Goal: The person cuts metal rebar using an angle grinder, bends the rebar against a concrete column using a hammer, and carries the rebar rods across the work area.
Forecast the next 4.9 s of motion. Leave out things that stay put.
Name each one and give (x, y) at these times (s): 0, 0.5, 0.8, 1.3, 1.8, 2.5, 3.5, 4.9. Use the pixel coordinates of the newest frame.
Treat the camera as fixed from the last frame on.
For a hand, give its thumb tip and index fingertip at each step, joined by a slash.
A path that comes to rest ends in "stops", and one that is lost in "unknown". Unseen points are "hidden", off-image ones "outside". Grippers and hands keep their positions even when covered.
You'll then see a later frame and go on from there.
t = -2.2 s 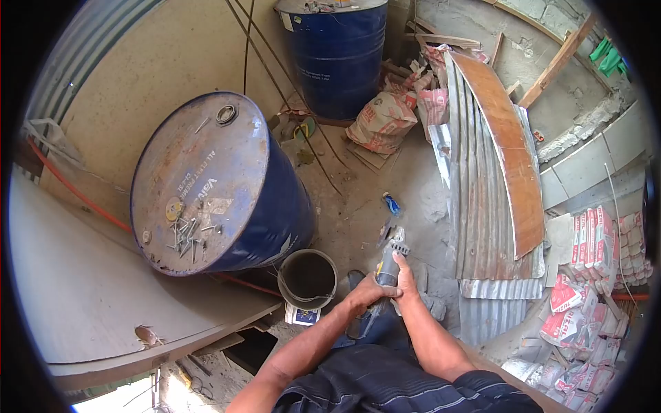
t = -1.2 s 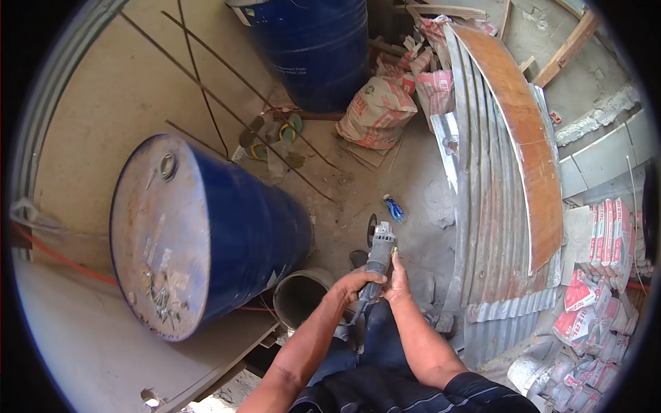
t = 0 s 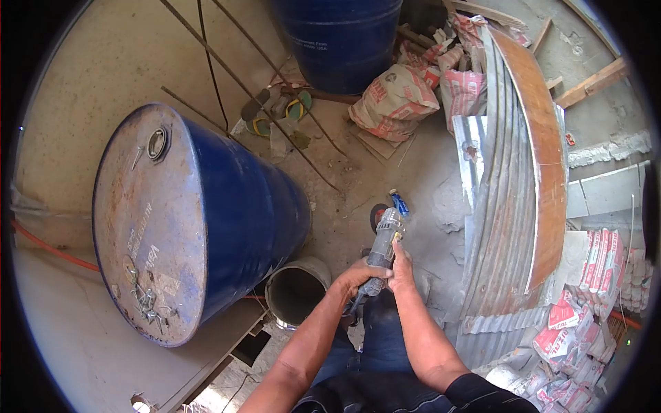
grey angle grinder: (383, 245) (377, 225) (374, 217) (362, 219) (361, 210) (375, 205) (358, 200) (356, 198)
long rusty rebar rod: (253, 98) (253, 98) (253, 98) (253, 98) (253, 98) (296, 143) (293, 158) hidden
left hand: (390, 272)/(390, 263) (386, 243)/(385, 239) (378, 233)/(380, 230) (366, 232)/(368, 231) (367, 225)/(367, 223) (290, 126)/(291, 130) (288, 138)/(295, 147) unknown
right hand: (395, 241)/(385, 241) (385, 219)/(377, 223) (382, 212)/(375, 216) (371, 213)/(366, 218) (361, 203)/(359, 209) (368, 209)/(376, 205) (353, 205)/(362, 199) (351, 203)/(361, 196)

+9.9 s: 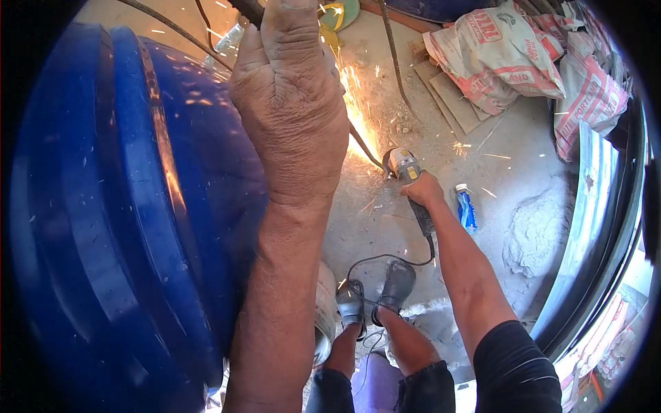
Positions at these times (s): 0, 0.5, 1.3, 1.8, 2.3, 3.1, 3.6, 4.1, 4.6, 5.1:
grey angle grinder: (412, 182) (413, 183) (413, 183) (440, 195) (479, 217) (496, 174) (464, 148) (455, 135) (450, 133) (449, 133)
long rusty rebar rod: (304, 68) (302, 77) (308, 80) (304, 41) outside (348, 14) stops
rusty rebar rod with bent tip: (391, 43) (391, 43) (391, 43) (391, 43) (391, 43) (391, 43) outside outside stops
left hand: outside/(320, 55) outside/(313, 59) (307, 2)/(312, 64) outside/(311, 32) outside/(329, 7) unknown
right hand: (405, 192)/(420, 180) (406, 194)/(420, 182) (405, 194)/(420, 182) (429, 204)/(440, 192) (468, 226)/(472, 216) (487, 183)/(494, 180) (457, 152)/(470, 148) (447, 142)/(460, 138) (443, 139)/(457, 136) (441, 138)/(455, 135)

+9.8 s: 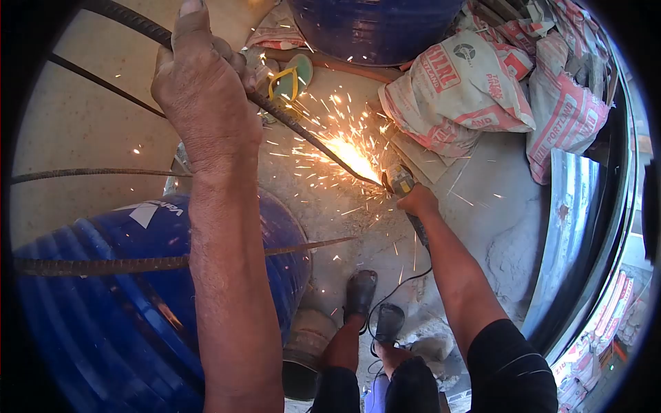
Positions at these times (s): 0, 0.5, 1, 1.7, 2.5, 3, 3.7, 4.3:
grey angle grinder: (408, 195) (406, 194) (407, 194) (450, 245) (552, 407) hidden (552, 389) (548, 365)
left hand: (203, 5)/(211, 36) (202, 5)/(209, 35) (202, 5)/(209, 33) (304, 54)/(258, 70) unknown
right hand: (401, 205)/(413, 194) (400, 203)/(412, 191) (401, 205)/(413, 192) (458, 243)/(452, 236) unknown

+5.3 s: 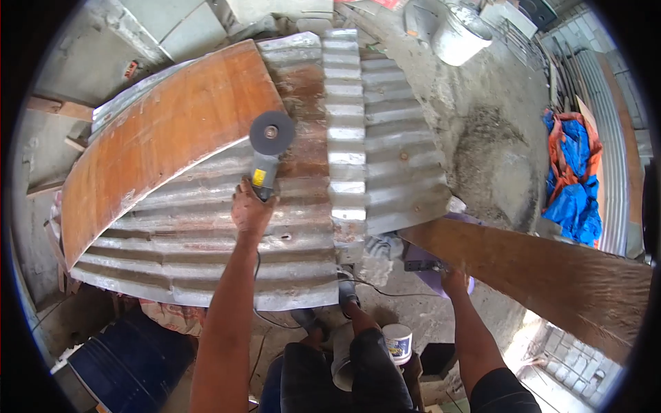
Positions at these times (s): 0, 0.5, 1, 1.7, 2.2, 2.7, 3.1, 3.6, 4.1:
long rusty rebar rod: (253, 378) (253, 378) (253, 378) (253, 378) (253, 378) (253, 378) outside outside outside
extension cord power strip: (423, 264) (461, 282) (413, 344) (394, 301) (293, 409) hidden hidden hidden hidden
left hand: (273, 198)/(244, 176) (273, 207)/(239, 182) (412, 344)/(425, 318) (413, 329)/(409, 300) (285, 402)/(281, 382) outside outside outside outside
right hand: (441, 271)/(446, 270) (486, 303)/(485, 307) (441, 359)/(443, 361) (479, 356)/(471, 369) (476, 62)/(478, 71) (390, 278)/(390, 267) (307, 324)/(305, 302) (346, 334)/(345, 317) (282, 370)/(279, 358)

